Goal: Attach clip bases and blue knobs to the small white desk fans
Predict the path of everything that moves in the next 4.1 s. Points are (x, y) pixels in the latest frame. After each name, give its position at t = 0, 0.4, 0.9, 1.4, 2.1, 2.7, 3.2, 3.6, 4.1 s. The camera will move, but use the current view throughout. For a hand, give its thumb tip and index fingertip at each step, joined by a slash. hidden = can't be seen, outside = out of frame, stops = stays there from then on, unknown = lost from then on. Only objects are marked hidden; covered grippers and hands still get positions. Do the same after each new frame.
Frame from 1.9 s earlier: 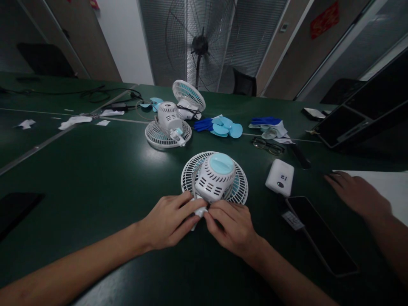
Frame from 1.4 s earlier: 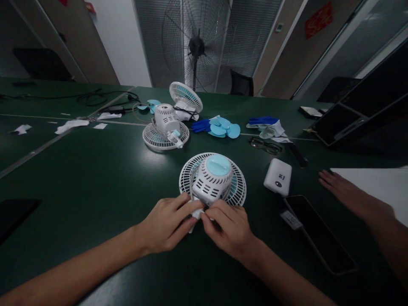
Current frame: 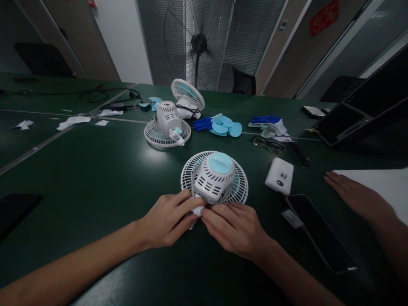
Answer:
white desk fan with blue cap: (215, 178) (214, 178) (213, 178) (215, 180) (143, 158) (69, 135) stops
white clip base bracket: (194, 212) (194, 213) (194, 213) (194, 213) (114, 185) (35, 156) stops
white clip base bracket: (177, 137) (177, 137) (177, 137) (177, 137) (177, 137) (177, 137) (182, 139) (182, 145) (187, 153)
right hand: (209, 218)/(204, 213) (206, 217)/(206, 217) (208, 217)/(203, 211) (207, 217)/(206, 217) (221, 206)/(224, 221) (216, 204)/(223, 220) (217, 207)/(222, 221) (215, 207)/(220, 221) (219, 198)/(215, 201)

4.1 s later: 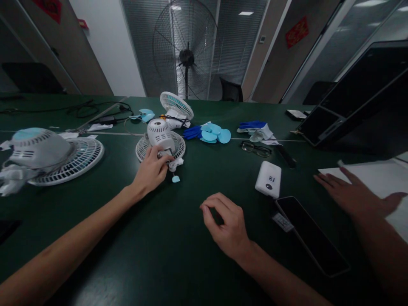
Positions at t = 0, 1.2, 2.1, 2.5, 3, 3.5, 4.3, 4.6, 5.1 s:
white desk fan without cap: (160, 141) (187, 174) stops
white clip base bracket: (175, 163) (188, 226) (198, 234) (158, 220) (139, 214) (146, 200) (162, 207) (172, 208) (176, 208)
small blue knob: (176, 179) (185, 230) (216, 195) (201, 206) (192, 220) (192, 219) (190, 220) (199, 205) (198, 200)
left hand: (166, 164)/(174, 160) (180, 235)/(186, 228) (186, 249)/(196, 245) (158, 210)/(154, 205) (149, 204)/(141, 192) (154, 196)/(151, 187) (169, 201)/(165, 196) (171, 207)/(174, 196) (176, 212)/(174, 202)
right hand: (206, 208)/(203, 211) (196, 230)/(187, 216) (220, 195)/(214, 192) (204, 204)/(198, 204) (194, 218)/(187, 218) (195, 217)/(187, 216) (193, 219)/(186, 218) (204, 208)/(198, 205) (202, 204)/(200, 201)

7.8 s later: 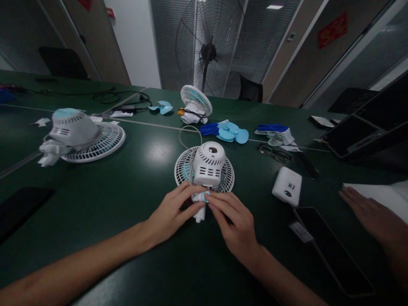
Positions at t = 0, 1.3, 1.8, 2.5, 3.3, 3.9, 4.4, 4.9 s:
white desk fan without cap: (207, 169) (213, 178) (215, 178) stops
white clip base bracket: (200, 207) (202, 220) stops
small blue knob: (205, 197) (209, 211) (209, 212) (210, 214) (210, 214) (210, 212) (209, 213) (211, 215)
left hand: (202, 204)/(209, 193) (203, 218)/(212, 207) (204, 220)/(212, 208) (204, 220)/(213, 207) (205, 221)/(212, 209) (202, 222)/(209, 202) stops
right hand: (214, 206)/(203, 196) (215, 218)/(212, 209) (214, 217)/(213, 218) (215, 219)/(212, 213) (214, 218)/(213, 217) (219, 221)/(212, 215) (223, 223)/(211, 217) (225, 218)/(213, 215)

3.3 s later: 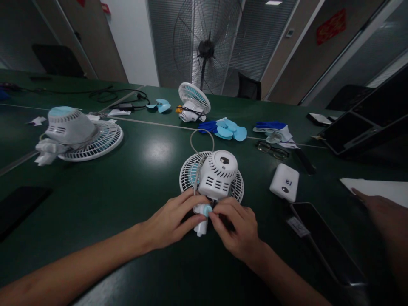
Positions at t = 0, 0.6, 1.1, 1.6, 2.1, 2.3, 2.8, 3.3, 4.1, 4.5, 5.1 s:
left hand: (203, 217)/(210, 206) (201, 218)/(207, 198) stops
right hand: (212, 214)/(211, 213) (217, 217)/(210, 212) (220, 219)/(209, 213) (223, 214)/(211, 211) (223, 213)/(215, 217) (223, 215)/(212, 212) (223, 215)/(215, 218) (221, 218)/(210, 215) (223, 213)/(214, 215) (220, 216)/(211, 217) (223, 212)/(214, 215)

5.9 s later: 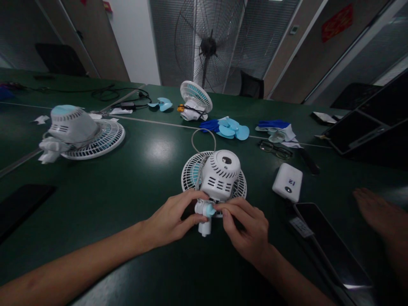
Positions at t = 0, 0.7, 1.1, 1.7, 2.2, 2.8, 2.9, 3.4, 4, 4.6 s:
white desk fan with blue cap: (79, 131) (79, 131) (79, 131) (79, 131) (79, 131) (79, 131) (79, 131) (84, 131) (85, 132) (90, 153)
white desk fan without cap: (217, 177) (216, 176) (217, 177) (217, 176) (198, 148) (171, 121) stops
white clip base bracket: (50, 150) (50, 150) (50, 150) (50, 150) (50, 150) (50, 150) (50, 150) (71, 149) (83, 160) (132, 178)
white clip base bracket: (204, 218) (204, 217) (204, 217) (201, 212) (181, 166) (167, 136) stops
small blue knob: (210, 210) (210, 210) (209, 208) (205, 207) (183, 160) (168, 130) stops
left hand: (205, 220)/(208, 201) (205, 220)/(208, 201) (204, 218)/(207, 199) (203, 218)/(207, 201) (187, 165)/(185, 158) (126, 141)/(116, 124) unknown
right hand: (226, 210)/(216, 211) (225, 214)/(214, 212) (224, 214)/(216, 216) (225, 212)/(222, 224) (224, 211)/(221, 226) (221, 211)/(219, 226) (220, 212)/(218, 226) (220, 213)/(218, 229) (218, 214)/(218, 229) (216, 213)/(216, 228)

